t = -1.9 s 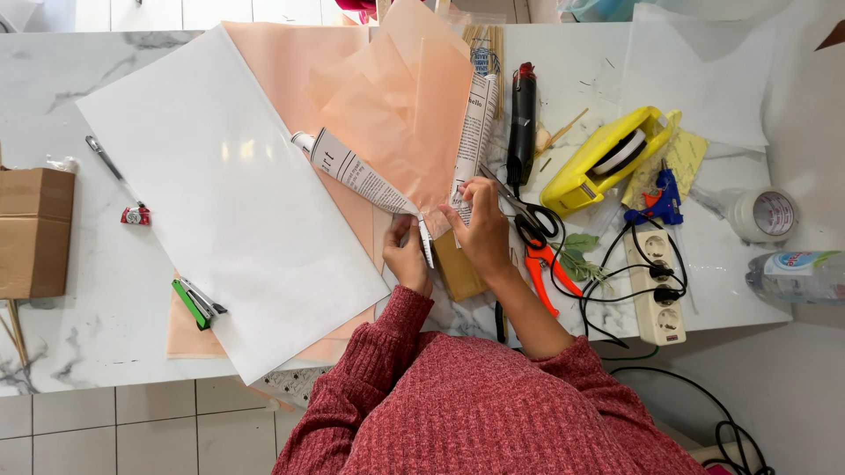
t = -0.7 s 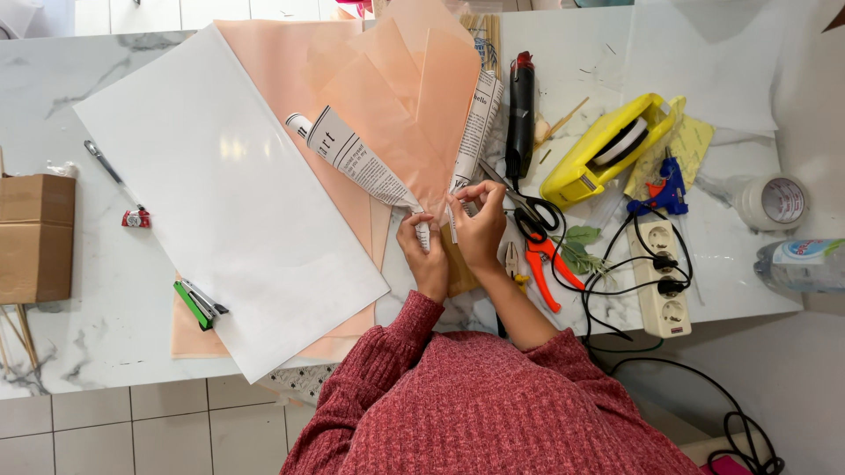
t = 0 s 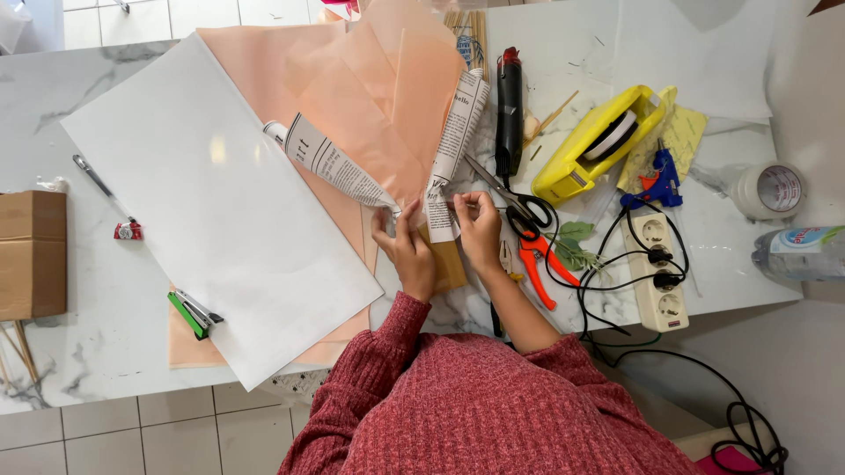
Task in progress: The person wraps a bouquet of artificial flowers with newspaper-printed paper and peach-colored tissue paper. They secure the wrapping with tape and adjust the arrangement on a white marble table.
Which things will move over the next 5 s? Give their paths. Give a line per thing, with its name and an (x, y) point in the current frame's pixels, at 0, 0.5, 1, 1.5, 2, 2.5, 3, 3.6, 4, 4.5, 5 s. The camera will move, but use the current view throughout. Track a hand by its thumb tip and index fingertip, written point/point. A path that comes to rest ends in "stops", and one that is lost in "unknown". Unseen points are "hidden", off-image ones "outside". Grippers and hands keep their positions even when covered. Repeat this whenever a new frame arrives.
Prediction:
flower bouquet in peach and newspaper-print wrap: (399, 152) (404, 149) (408, 140) (415, 133) (421, 128) (421, 123) (409, 126) (407, 134) (398, 171) (412, 166) (442, 161)
left hand: (412, 226)/(415, 202) (412, 234)/(421, 200) (437, 224)/(400, 199) (426, 224)/(419, 207) (424, 223)/(415, 210) (418, 223)/(420, 209) (431, 231)/(410, 209) (407, 233)/(393, 213) (430, 256)/(415, 233) (405, 254)/(408, 231) (352, 216)/(327, 214)
right hand: (458, 196)/(463, 201) (449, 196)/(453, 203) (435, 195)/(442, 193) (426, 198)/(434, 192) (434, 192)/(439, 188) (440, 195)/(440, 187) (431, 206)/(434, 192) (427, 226)/(427, 201) (437, 241)/(452, 199) (445, 261)/(449, 197) (490, 256)/(483, 203)

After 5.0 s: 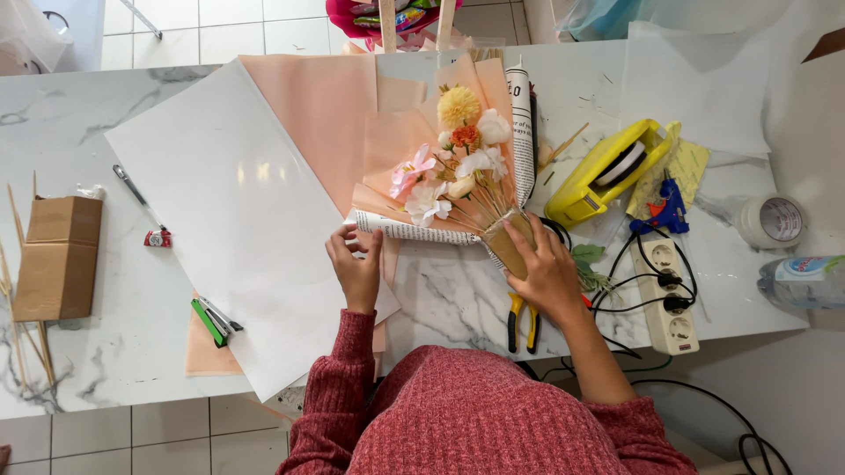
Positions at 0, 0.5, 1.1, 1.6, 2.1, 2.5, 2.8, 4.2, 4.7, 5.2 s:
flower bouquet in peach and newspaper-print wrap: (465, 182) (474, 180) (476, 180) (479, 184) (480, 175) (465, 176) (471, 174) (431, 181) (409, 167) (424, 170)
left hand: (377, 231)/(353, 228) (376, 249)/(359, 273) (373, 221)/(365, 241) (385, 253)/(383, 251) (369, 227)/(341, 216) (437, 237)/(432, 222) (438, 237)/(437, 225) (443, 266)/(438, 234) (423, 248)/(417, 219) (449, 259)/(442, 225)
right hand: (508, 273)/(503, 222) (501, 263)/(503, 223) (496, 261)/(502, 219) (515, 264)/(514, 222) (493, 259)/(504, 218) (475, 263)/(485, 222) (477, 260)/(488, 218) (452, 257)/(464, 229) (434, 249)/(440, 217) (458, 252)/(450, 221)

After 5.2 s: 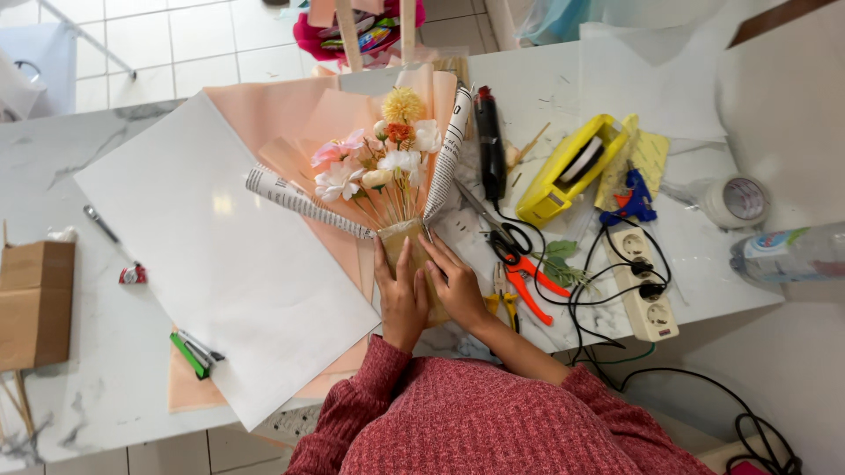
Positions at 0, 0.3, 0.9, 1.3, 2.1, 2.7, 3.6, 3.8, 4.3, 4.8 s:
flower bouquet in peach and newspaper-print wrap: (385, 185) (400, 189) (403, 216) (407, 183) stops
yellow tape dispenser: (572, 169) (572, 169) (572, 169) (565, 169) (532, 156) stops
small translucent white paper sheet: (651, 83) (651, 83) (651, 83) (651, 83) (651, 83) (661, 80) (578, 94) (534, 122) (401, 200) (378, 204)
left hand: (420, 270)/(408, 237) (438, 273)/(426, 243) (467, 291)/(476, 270) (538, 240)/(543, 197) (537, 210)/(533, 203) (540, 208)/(537, 196) (511, 198)/(516, 187) (465, 214)/(459, 223) (329, 261)/(318, 247) (287, 271)/(286, 237)
right hand: (428, 262)/(417, 232) (445, 267)/(433, 238) (566, 218)/(552, 209) (594, 137)/(603, 123) (560, 170)/(554, 140) (561, 151)/(578, 133) (530, 228)/(519, 210) (496, 239)/(504, 216) (425, 264)/(406, 253) (429, 274)/(413, 263)

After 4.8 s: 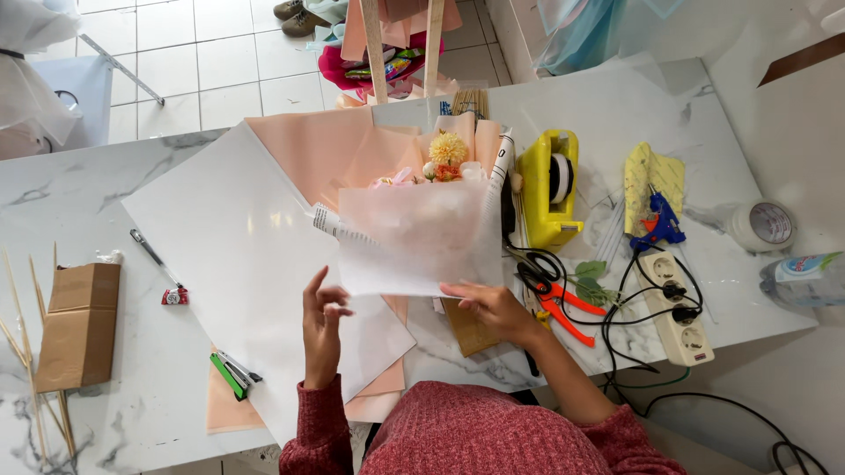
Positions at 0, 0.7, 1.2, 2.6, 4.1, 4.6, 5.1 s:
flower bouquet in peach and newspaper-print wrap: (436, 211) (436, 211) (436, 211) (461, 180) (451, 187) stops
small translucent white paper sheet: (420, 239) (416, 244) (414, 243) (367, 285) (336, 296) (332, 298) (340, 293)
left hand: (327, 304)/(322, 269) (371, 258)/(314, 251) (412, 268)/(399, 266) (369, 308)/(367, 311) (368, 309)/(370, 300) (369, 308)/(371, 296) (388, 296)/(386, 291)
right hand: (463, 305)/(445, 293) (442, 289)/(434, 260) (437, 293)/(435, 256) (470, 275)/(483, 233) (377, 301)/(390, 276) (378, 306)/(376, 296) (390, 299)/(386, 294)

